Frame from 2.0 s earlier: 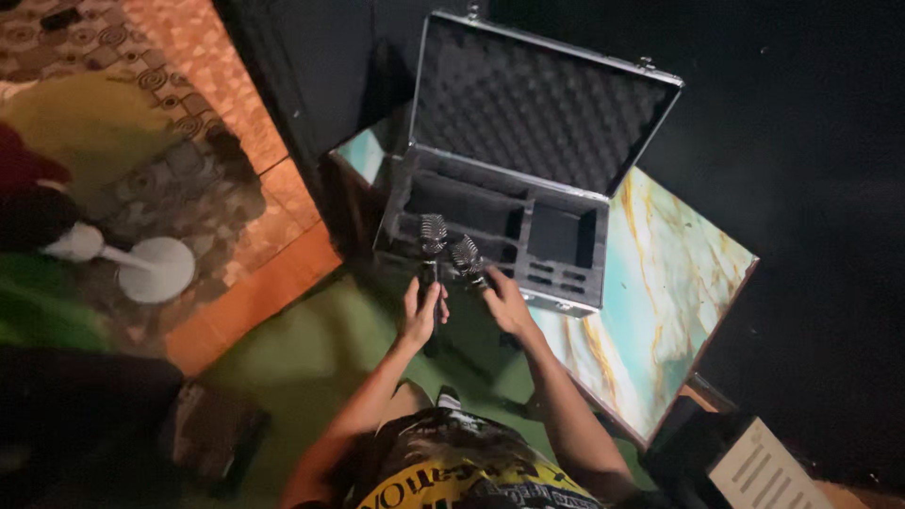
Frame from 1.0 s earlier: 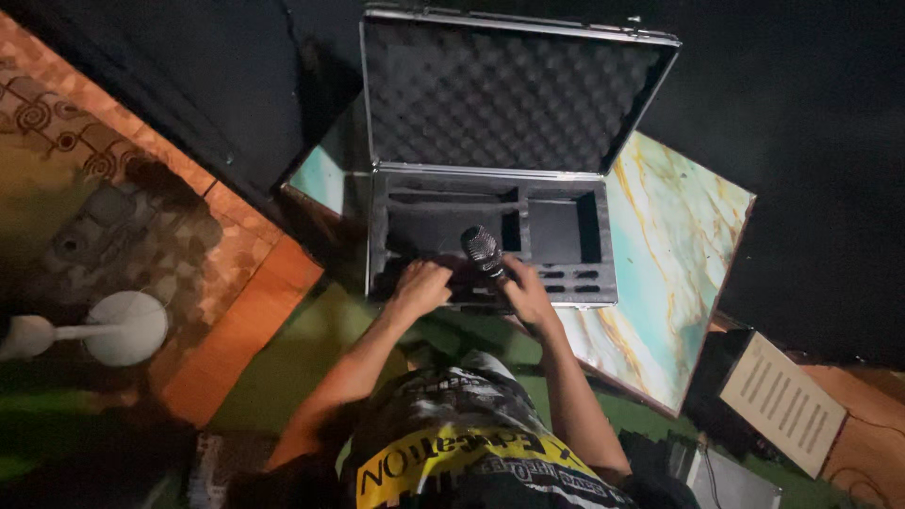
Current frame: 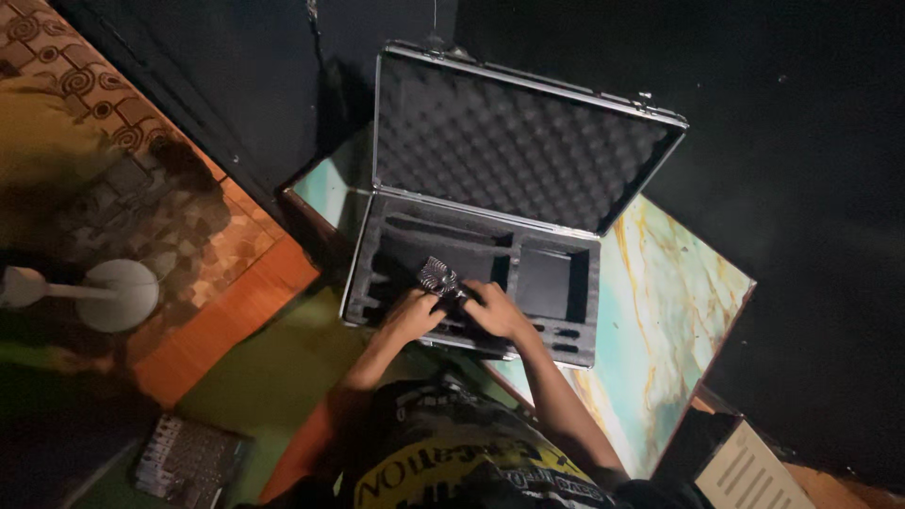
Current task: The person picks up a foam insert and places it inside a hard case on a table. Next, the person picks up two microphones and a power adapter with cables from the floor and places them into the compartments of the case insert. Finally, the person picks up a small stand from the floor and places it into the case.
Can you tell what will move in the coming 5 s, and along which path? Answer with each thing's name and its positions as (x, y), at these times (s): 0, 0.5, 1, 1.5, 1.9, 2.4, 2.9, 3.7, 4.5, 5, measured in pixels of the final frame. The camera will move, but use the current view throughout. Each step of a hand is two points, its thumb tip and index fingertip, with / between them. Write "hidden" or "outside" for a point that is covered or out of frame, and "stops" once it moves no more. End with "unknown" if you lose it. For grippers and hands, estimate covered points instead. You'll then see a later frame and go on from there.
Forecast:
black handheld microphone: (458, 290) (461, 242) (446, 219) (446, 227) stops
left hand: (444, 309)/(440, 299) (436, 242)/(435, 234) (427, 223)/(428, 201) (422, 231)/(418, 218) (426, 232)/(424, 213) (433, 253)/(433, 235) (438, 293)/(441, 271) (455, 306)/(452, 287) (474, 327)/(485, 317) (547, 449)/(565, 442)
right hand: (463, 301)/(462, 281) (454, 251)/(461, 228) (440, 229)/(435, 198) (444, 236)/(441, 214) (443, 235)/(438, 218) (442, 256)/(443, 236) (443, 291)/(448, 265) (462, 316)/(470, 287) (474, 338)/(496, 317) (548, 455)/(580, 456)

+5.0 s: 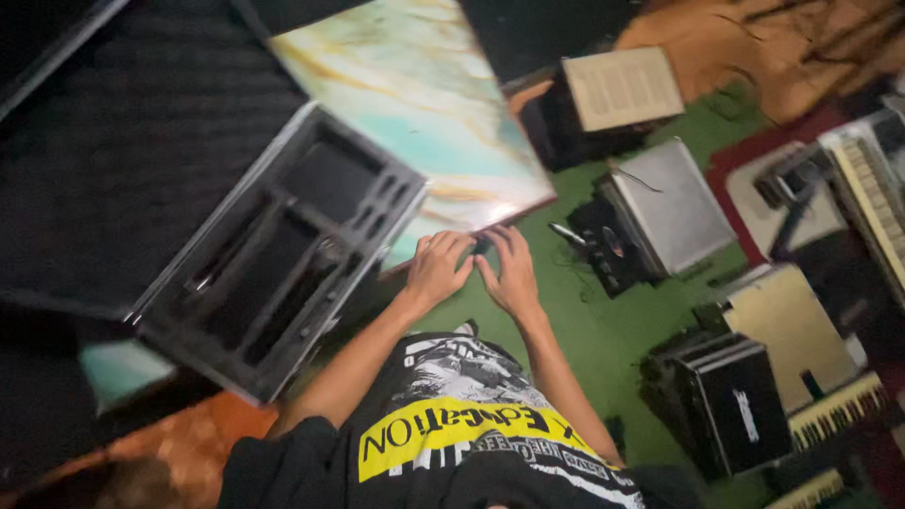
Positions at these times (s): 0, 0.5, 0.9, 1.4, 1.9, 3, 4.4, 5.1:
left hand: (471, 261)/(472, 243) (592, 277)/(599, 264) (652, 274)/(663, 263) (720, 259)/(734, 256) (775, 329)/(792, 334) (780, 447)/(786, 462) (673, 472)/(675, 477) (623, 443)/(625, 446)
right hand: (479, 261)/(491, 234) (595, 282)/(613, 264) (656, 280)/(677, 268) (725, 264)/(749, 258) (779, 334)/(808, 341) (768, 457)/(783, 486) (671, 468)/(661, 478) (628, 448)/(621, 449)

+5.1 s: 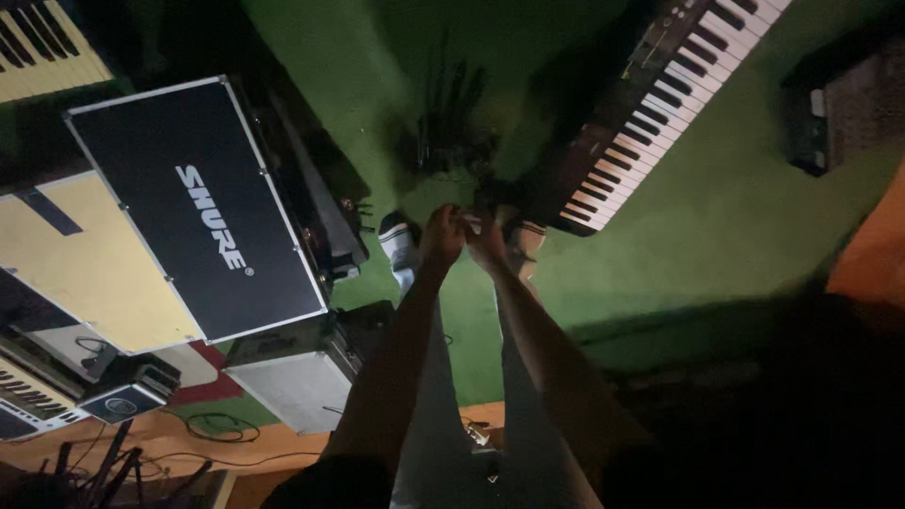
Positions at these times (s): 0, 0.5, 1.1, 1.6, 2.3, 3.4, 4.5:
black bodypack transmitter with antenna: (488, 195) (488, 195) (488, 195) (488, 195) (488, 195) (488, 195) (450, 223)
black power adapter with bundled cable: (460, 153) (467, 165) (464, 172) (463, 211) (463, 270) (451, 284) (426, 249)
left hand: (462, 217)/(456, 202) (469, 187)/(455, 164) (473, 180)/(450, 158) (487, 202)/(477, 186) (463, 245)/(471, 247) (462, 264)/(459, 256) (432, 237)/(418, 234)
right hand: (460, 216)/(466, 202) (466, 162)/(483, 143) (463, 166)/(474, 161) (456, 205)/(462, 200) (445, 268)/(479, 236) (439, 291)/(442, 265) (436, 242)/(452, 217)

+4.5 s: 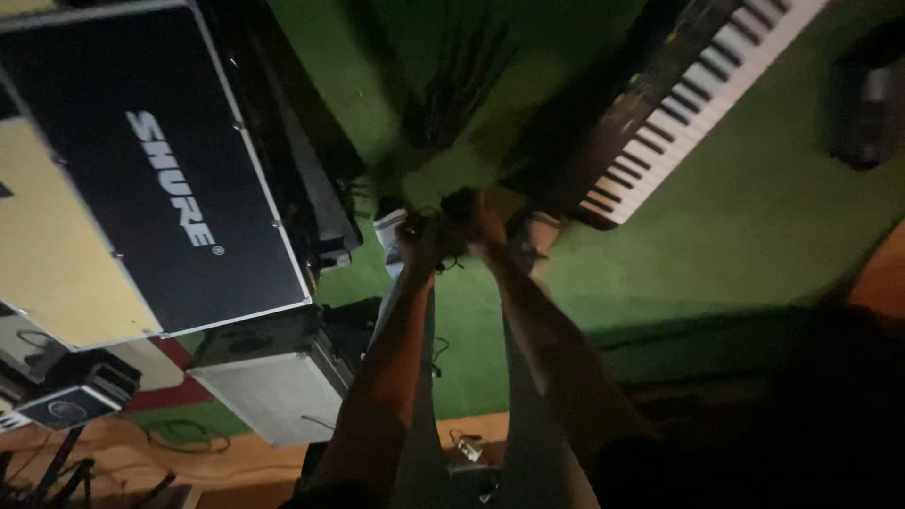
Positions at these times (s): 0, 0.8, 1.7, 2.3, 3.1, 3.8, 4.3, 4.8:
black bodypack transmitter with antenna: (458, 206) hidden hidden hidden outside outside outside outside
black power adapter with bundled cable: (428, 238) (438, 428) outside outside outside outside outside outside
left hand: (436, 222)/(420, 218) (521, 447)/(485, 377) outside outside outside outside outside outside
right hand: (445, 220)/(465, 192) (535, 500)/(609, 423) outside outside outside outside outside outside

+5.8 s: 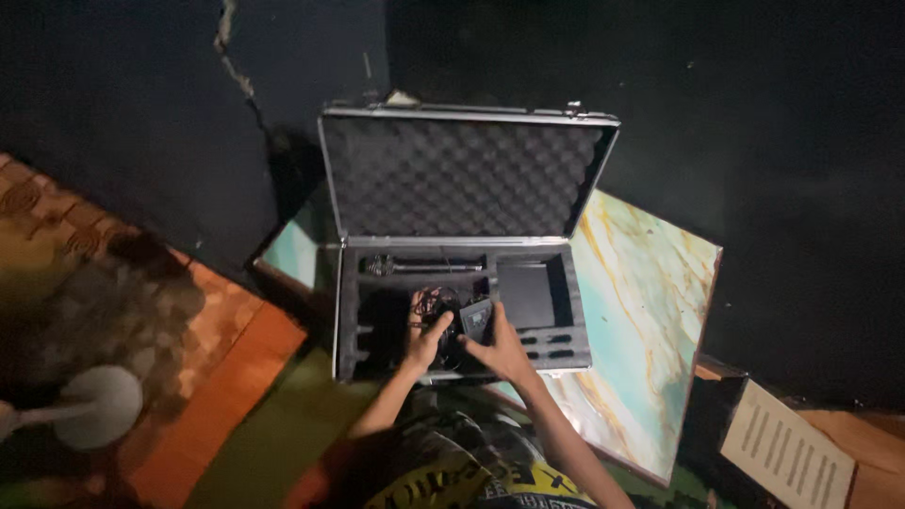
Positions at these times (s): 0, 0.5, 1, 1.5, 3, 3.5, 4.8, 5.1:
black bodypack transmitter with antenna: (477, 320) (479, 290) (490, 289) (496, 279) (450, 301) (444, 297) hidden hidden
black power adapter with bundled cable: (436, 311) (436, 289) (440, 292) (413, 299) (400, 306) (402, 302) (441, 282) (447, 289)
left hand: (449, 313)/(439, 291) (444, 285)/(436, 268) (437, 282)/(430, 268) (391, 289)/(404, 279) (400, 299)/(373, 294) (400, 295)/(385, 285) (447, 305)/(431, 268) (441, 299)/(434, 271)
right hand: (460, 338)/(486, 297) (464, 308)/(493, 266) (479, 304)/(499, 264) (484, 292)/(502, 261) (446, 323)/(441, 287) (450, 310)/(446, 272) (448, 288)/(457, 270) (442, 301)/(458, 271)

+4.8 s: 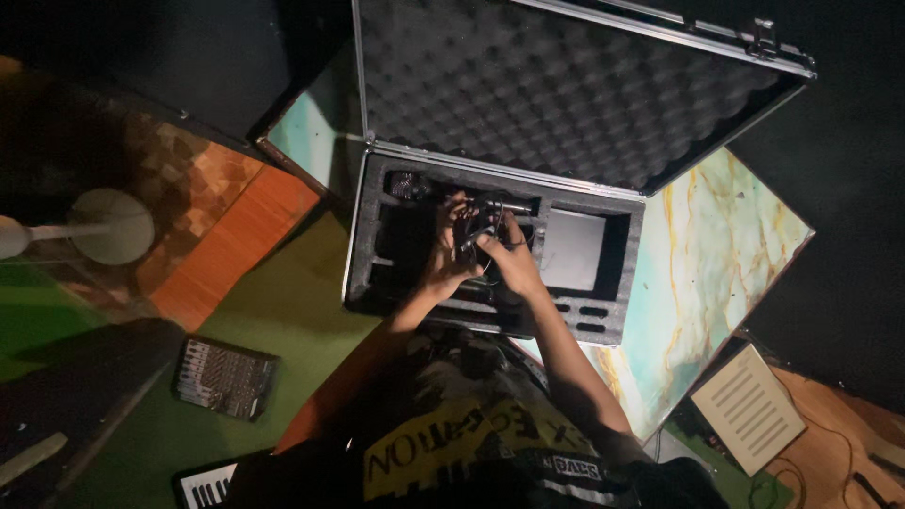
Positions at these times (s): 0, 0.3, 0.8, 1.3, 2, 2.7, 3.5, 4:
black power adapter with bundled cable: (478, 230) (482, 241) (510, 236) (506, 242) (562, 246) (591, 238) (579, 232) (579, 237)
left hand: (481, 274)/(469, 210) (474, 262)/(471, 212) (468, 246)/(456, 214) (475, 250)/(473, 227) (523, 247)/(532, 222) (610, 270)/(621, 253) (565, 245)/(577, 225) (580, 241)/(588, 220)
right hand: (483, 238)/(498, 210) (474, 254)/(499, 214) (509, 237)/(528, 205) (506, 244)/(523, 212) (550, 248)/(580, 220) (575, 260)/(616, 230) (567, 278)/(592, 220) (561, 271)/(569, 231)

